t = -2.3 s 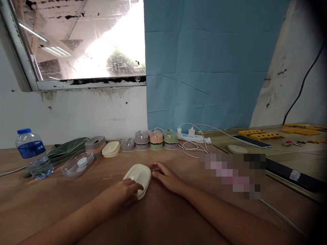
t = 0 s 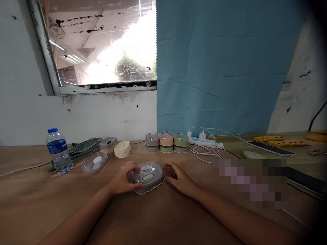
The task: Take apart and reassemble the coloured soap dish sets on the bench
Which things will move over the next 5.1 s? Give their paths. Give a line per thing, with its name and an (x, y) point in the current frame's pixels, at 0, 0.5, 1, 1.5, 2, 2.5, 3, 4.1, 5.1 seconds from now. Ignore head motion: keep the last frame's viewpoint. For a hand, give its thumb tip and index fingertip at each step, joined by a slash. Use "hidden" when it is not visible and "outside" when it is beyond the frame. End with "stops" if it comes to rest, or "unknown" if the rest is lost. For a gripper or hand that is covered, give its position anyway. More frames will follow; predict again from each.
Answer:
clear soap dish lid: (147, 171) (146, 167) (136, 169) (137, 168) (140, 168) (109, 145) (98, 159) (96, 161) (96, 161)
grey slotted soap dish insert: (148, 179) (150, 184) (149, 188) (150, 188) (150, 188) (151, 187) (150, 188) (150, 188) (152, 185)
cream soap dish base: (149, 180) (151, 184) (150, 188) (150, 188) (150, 187) (150, 187) (150, 188) (150, 188) (151, 185)
left hand: (142, 185)/(140, 175) (140, 171)/(137, 167) (128, 159)/(129, 161) (133, 177)/(134, 176) (136, 175)/(137, 176) (112, 155)/(111, 157) (98, 161)/(96, 163) (99, 167)/(91, 155) (144, 190)/(147, 179)
right hand: (168, 177)/(164, 165) (167, 185)/(163, 161) (170, 197)/(156, 187) (169, 197)/(156, 187) (169, 197)/(156, 187) (170, 197)/(156, 187) (169, 198)/(156, 187) (169, 198)/(156, 187) (168, 195)/(157, 184)

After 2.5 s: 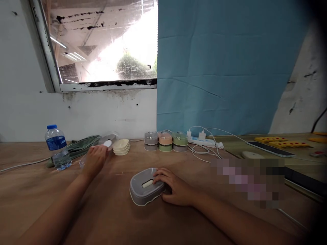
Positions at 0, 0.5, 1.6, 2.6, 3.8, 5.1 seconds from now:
clear soap dish lid: (107, 143) (97, 156) (94, 158) stops
grey slotted soap dish insert: (147, 185) (147, 186) (147, 186) (148, 183) (150, 170) (136, 162)
left hand: (110, 153)/(109, 154) (97, 158)/(95, 160) (97, 164)/(90, 153) (140, 188)/(144, 177) (149, 177)/(149, 172) (128, 157)/(131, 160)
right hand: (166, 196)/(153, 185) (166, 196)/(153, 185) (165, 196)/(153, 185) (165, 193)/(154, 182) (162, 176)/(161, 177) (166, 185)/(156, 181)

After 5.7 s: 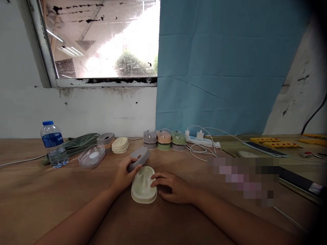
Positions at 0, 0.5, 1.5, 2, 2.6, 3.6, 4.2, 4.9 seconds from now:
grey slotted soap dish insert: (138, 159) (126, 159) (112, 156) (110, 160) stops
cream soap dish base: (144, 184) (147, 184) (147, 180) (147, 178) (132, 141) (122, 140) stops
clear soap dish lid: (150, 134) (150, 134) (150, 134) (150, 134) (150, 134) (150, 134) (152, 134) (147, 163)
grey slotted soap dish insert: (150, 138) (150, 138) (150, 138) (150, 138) (150, 138) (150, 138) (152, 138) (146, 171)
left hand: (140, 164)/(138, 163) (132, 165)/(131, 164) (116, 165)/(118, 163) (135, 169)/(137, 168) (133, 153)/(133, 155) (120, 145)/(120, 142) (157, 141)/(147, 131) (147, 180)/(143, 160)
right hand: (162, 193)/(151, 188) (159, 202)/(156, 190) (159, 196)/(156, 187) (161, 189)/(155, 184) (163, 181)/(159, 172) (164, 181)/(159, 176) (163, 182)/(159, 175) (165, 168)/(165, 160)

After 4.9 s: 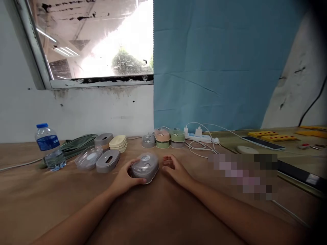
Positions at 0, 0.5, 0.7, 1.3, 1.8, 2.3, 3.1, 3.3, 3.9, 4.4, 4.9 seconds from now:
clear soap dish lid: (145, 163) (150, 175) (154, 178) (174, 151) (159, 165) (157, 164) (136, 150) (135, 154) (130, 156) stops
grey slotted soap dish insert: (144, 170) (151, 184) (154, 187) (158, 176) stops
cream soap dish base: (145, 173) (151, 183) (154, 186) (158, 176) stops
left hand: (145, 180)/(141, 159) (139, 202)/(143, 166) (139, 206)/(146, 166) (135, 176)/(139, 160) (141, 182)/(149, 181) (140, 179)/(148, 177) (139, 157)/(143, 158) (137, 161)/(141, 161) (131, 164)/(133, 162) (110, 169)/(117, 157) (105, 169)/(114, 160)
right hand: (164, 167)/(163, 158) (163, 193)/(151, 171) (164, 193)/(155, 171) (181, 148)/(176, 151) (169, 160)/(173, 156) (165, 164)/(165, 160) (163, 169)/(163, 163) stops

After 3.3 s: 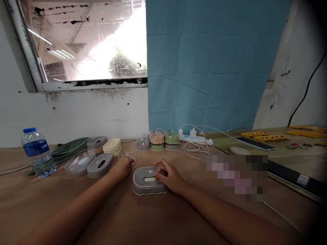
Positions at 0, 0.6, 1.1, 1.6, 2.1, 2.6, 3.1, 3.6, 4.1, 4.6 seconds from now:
grey slotted soap dish insert: (100, 165) (100, 165) (104, 162) (101, 162) (95, 162) (92, 166) stops
clear soap dish lid: (127, 158) (121, 160) (117, 162) stops
grey slotted soap dish insert: (150, 180) (149, 180) (149, 179) (147, 180) (147, 180) (145, 179) (146, 179) (146, 179) (142, 179) (141, 179)
cream soap dish base: (150, 180) (149, 180) (149, 180) (148, 180) (148, 180) (146, 179) (146, 179) (146, 179) (142, 181) (142, 193)
left hand: (130, 165)/(135, 164) (123, 168)/(127, 166) (101, 174)/(109, 161) (96, 175)/(107, 164) (107, 174)/(118, 159) (117, 170)/(121, 169) (116, 170)/(119, 170) (129, 182)/(135, 174) (132, 190)/(138, 182) (130, 189)/(137, 182)
right hand: (156, 174)/(155, 167) (156, 175)/(155, 167) (156, 174)/(154, 167) (156, 175)/(154, 169) (156, 176)/(154, 169) (157, 177)/(153, 169) (153, 184)/(151, 165) (157, 191)/(149, 167) (154, 193)/(147, 169) (155, 197)/(146, 171)

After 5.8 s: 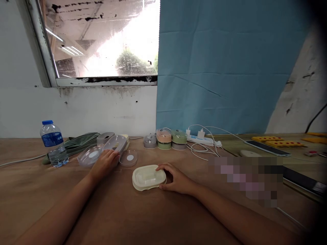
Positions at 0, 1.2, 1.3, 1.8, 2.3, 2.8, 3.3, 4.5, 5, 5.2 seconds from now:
grey slotted soap dish insert: (115, 144) (113, 151) (112, 151) (113, 151) (110, 153) stops
cream soap dish base: (149, 177) (149, 177) (149, 177) (148, 177) (151, 178) (153, 175) (131, 132) (120, 137) stops
left hand: (119, 157)/(120, 155) (116, 157)/(116, 153) (116, 158)/(116, 154) (118, 159)/(118, 155) (134, 192)/(142, 188) (141, 190)/(143, 188) (129, 145)/(130, 145) (143, 168)/(141, 174) (145, 173)/(143, 178) (145, 172)/(142, 177)
right hand: (161, 188)/(157, 171) (161, 188)/(157, 173) (161, 188)/(157, 173) (161, 187)/(161, 181) (163, 181)/(164, 175) (164, 178)/(164, 170) (167, 166)/(166, 161) (165, 162)/(164, 172) (164, 163)/(165, 172) (163, 165)/(164, 173)

